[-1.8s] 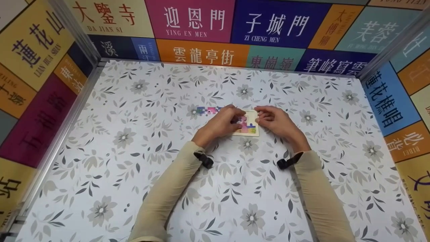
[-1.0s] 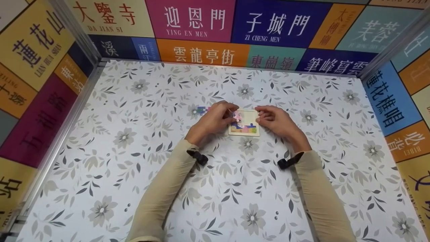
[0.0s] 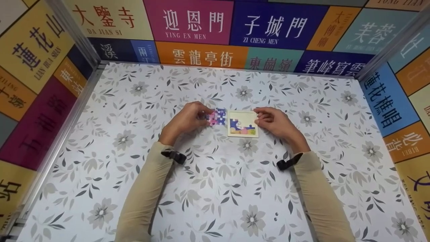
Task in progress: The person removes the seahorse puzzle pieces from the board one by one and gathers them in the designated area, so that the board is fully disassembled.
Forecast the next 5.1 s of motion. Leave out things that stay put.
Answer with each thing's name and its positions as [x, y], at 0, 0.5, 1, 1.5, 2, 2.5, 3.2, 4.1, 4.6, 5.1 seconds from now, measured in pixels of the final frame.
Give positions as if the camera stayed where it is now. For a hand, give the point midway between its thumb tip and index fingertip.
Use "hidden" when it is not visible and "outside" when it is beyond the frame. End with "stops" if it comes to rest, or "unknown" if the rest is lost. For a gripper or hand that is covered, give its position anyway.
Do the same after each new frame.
blue and white puzzle piece: [234, 124] [234, 124] [234, 124] [234, 124] [234, 124] [235, 124] [234, 124] [235, 123] [224, 113] [201, 112]
left hand: [215, 116] [214, 117] [213, 119] [216, 117] [232, 117] [237, 119] [240, 121] [241, 120] [235, 110] [217, 112]

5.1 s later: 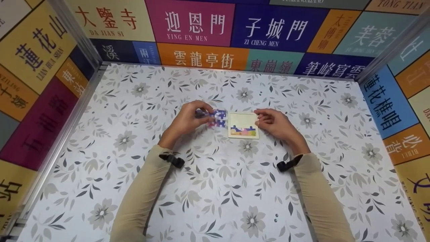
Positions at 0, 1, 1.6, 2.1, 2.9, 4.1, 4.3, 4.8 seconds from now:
blue and white puzzle piece: [202, 114] [200, 122] stops
left hand: [217, 113] [202, 122] [202, 121] [207, 119] [242, 121] [255, 130] stops

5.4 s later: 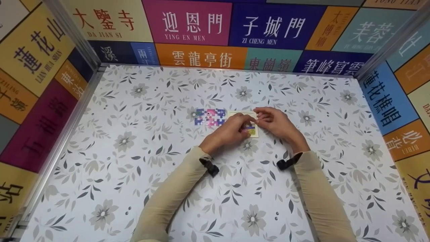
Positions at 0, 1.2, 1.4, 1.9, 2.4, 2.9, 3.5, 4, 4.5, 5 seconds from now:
blue and yellow-green puzzle piece: [251, 130] [252, 130] [251, 131] [252, 130] [250, 128] [232, 124] [222, 131] stops
left hand: [256, 124] [254, 127] [254, 127] [255, 125] [253, 124] [236, 120] [225, 128] [224, 129] [224, 129] [229, 127]

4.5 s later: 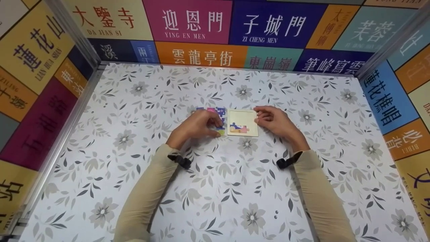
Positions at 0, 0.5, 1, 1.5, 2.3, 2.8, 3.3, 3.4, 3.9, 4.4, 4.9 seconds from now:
pink seahorse tail puzzle piece: [243, 130] [243, 130] [243, 130] [244, 130] [243, 129] [243, 127] [232, 120] [229, 118] [215, 116] [210, 128] [210, 130]
left hand: [224, 128] [229, 125] [247, 126] [247, 126] [248, 126] [249, 123] [236, 117] [234, 116] [220, 114] [215, 126] [212, 127]

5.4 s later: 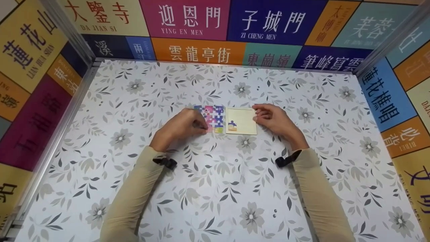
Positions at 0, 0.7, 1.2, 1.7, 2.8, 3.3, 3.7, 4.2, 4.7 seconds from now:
blue and orange puzzle piece: [232, 126] [232, 126] [232, 126] [233, 127] [232, 124] [229, 122] [220, 118] [206, 120] [199, 125]
left hand: [211, 128] [234, 122] [236, 123] [237, 124] [238, 121] [235, 117] [226, 112] [212, 116] [202, 123]

